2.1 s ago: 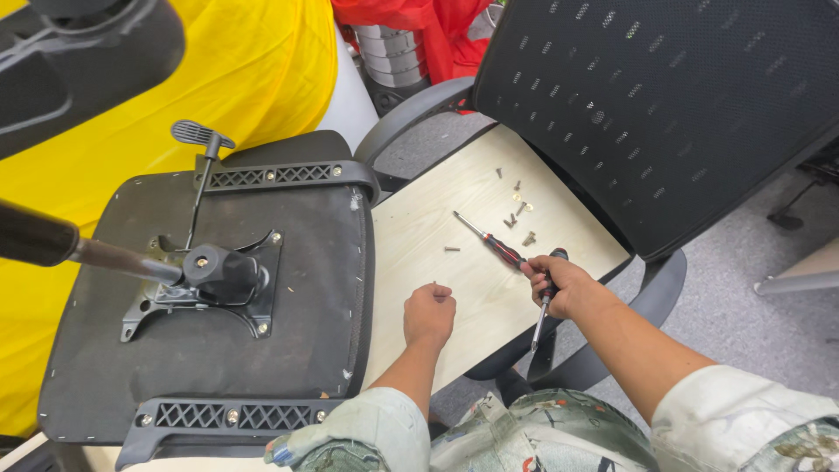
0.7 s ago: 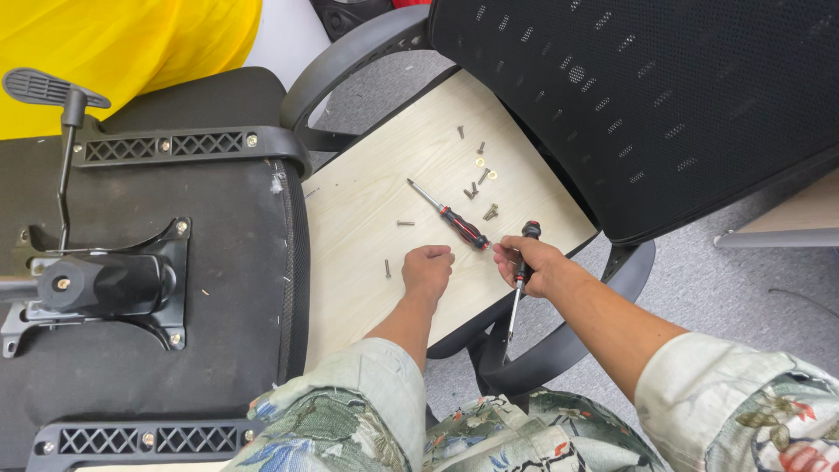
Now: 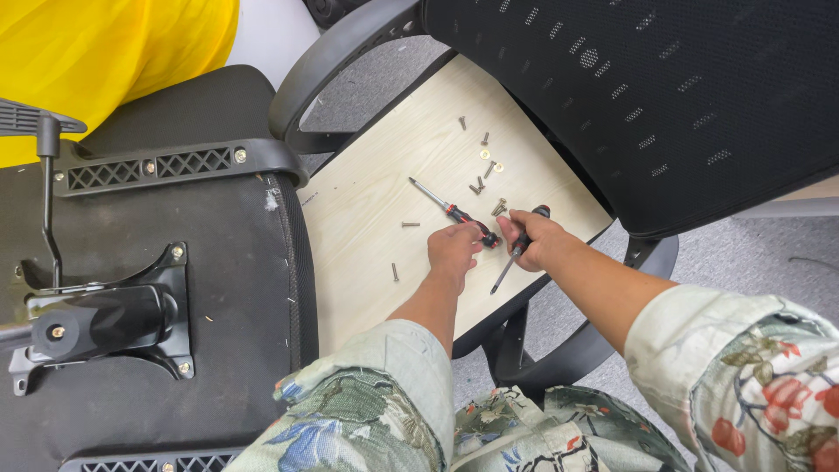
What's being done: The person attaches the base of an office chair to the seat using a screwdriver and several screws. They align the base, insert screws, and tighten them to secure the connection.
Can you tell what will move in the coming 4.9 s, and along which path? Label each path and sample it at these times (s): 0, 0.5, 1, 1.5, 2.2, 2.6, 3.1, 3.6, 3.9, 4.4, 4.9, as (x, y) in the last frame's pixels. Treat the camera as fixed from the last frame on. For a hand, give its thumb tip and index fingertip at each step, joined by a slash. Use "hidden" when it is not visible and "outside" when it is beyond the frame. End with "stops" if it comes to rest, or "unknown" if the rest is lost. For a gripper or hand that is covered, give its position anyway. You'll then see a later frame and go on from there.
screwdriver with black and red handle: (520, 245) (517, 236) (514, 226) (540, 209) (518, 195) (527, 219) (510, 230) (490, 231) (464, 246) (392, 286) (322, 315)
screw with washer: (499, 207) (507, 200) (490, 194) (490, 194) (490, 192) (490, 199) (467, 213) (444, 219) (400, 230) (322, 288) (242, 322)
left hand: (478, 231)/(478, 227) (472, 218)/(477, 224) (460, 229)/(466, 234) (454, 239)/(461, 243) (451, 247)/(456, 250) (450, 249)/(454, 246) (468, 224)/(464, 211) (443, 227)/(446, 209) (407, 237)/(407, 212) (340, 289)/(338, 252) (261, 320)/(261, 287)
right hand: (512, 211)/(509, 219) (507, 205)/(512, 209) (515, 194)/(510, 200) (518, 200)/(526, 200) (501, 198)/(509, 196) (495, 203)/(496, 200) (475, 219)/(477, 217) (452, 223)/(453, 218) (422, 234)/(420, 223) (336, 277)/(341, 267) (263, 305)/(270, 290)

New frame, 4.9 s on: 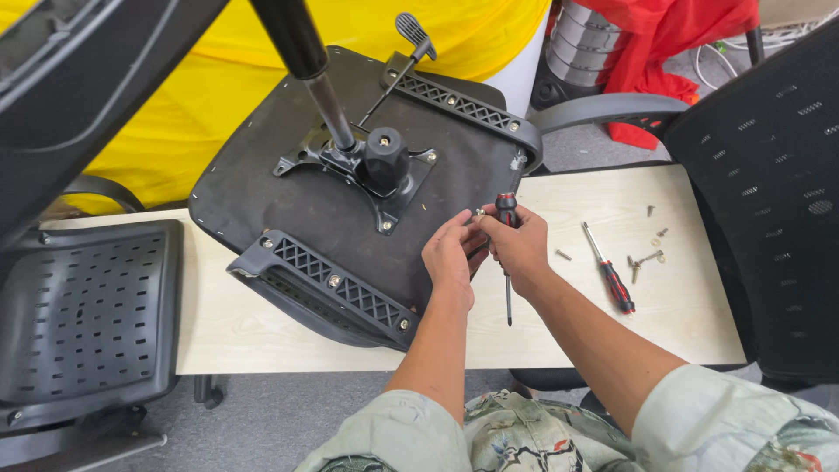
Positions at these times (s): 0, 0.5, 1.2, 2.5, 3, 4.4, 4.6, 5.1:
screwdriver with black and red handle: (507, 252) (461, 239) (421, 224) (403, 228) (400, 223) (379, 210) (380, 212) (377, 221)
screw with washer: (477, 214) (423, 203) (381, 191) (359, 195) (351, 194) (328, 190) (324, 187) (301, 170)
left hand: (461, 230)/(468, 213) (418, 218)/(426, 194) (382, 202)/(389, 181) (366, 212)/(374, 185) (355, 193)/(358, 187) (333, 187)/(337, 182) (333, 186)/(337, 182) (323, 171)/(321, 167)
right hand: (480, 218)/(485, 214) (427, 207)/(430, 205) (388, 193)/(393, 191) (373, 227)/(366, 206) (373, 221)/(367, 198) (353, 210)/(358, 202) (359, 218)/(371, 216) (353, 230)/(364, 218)

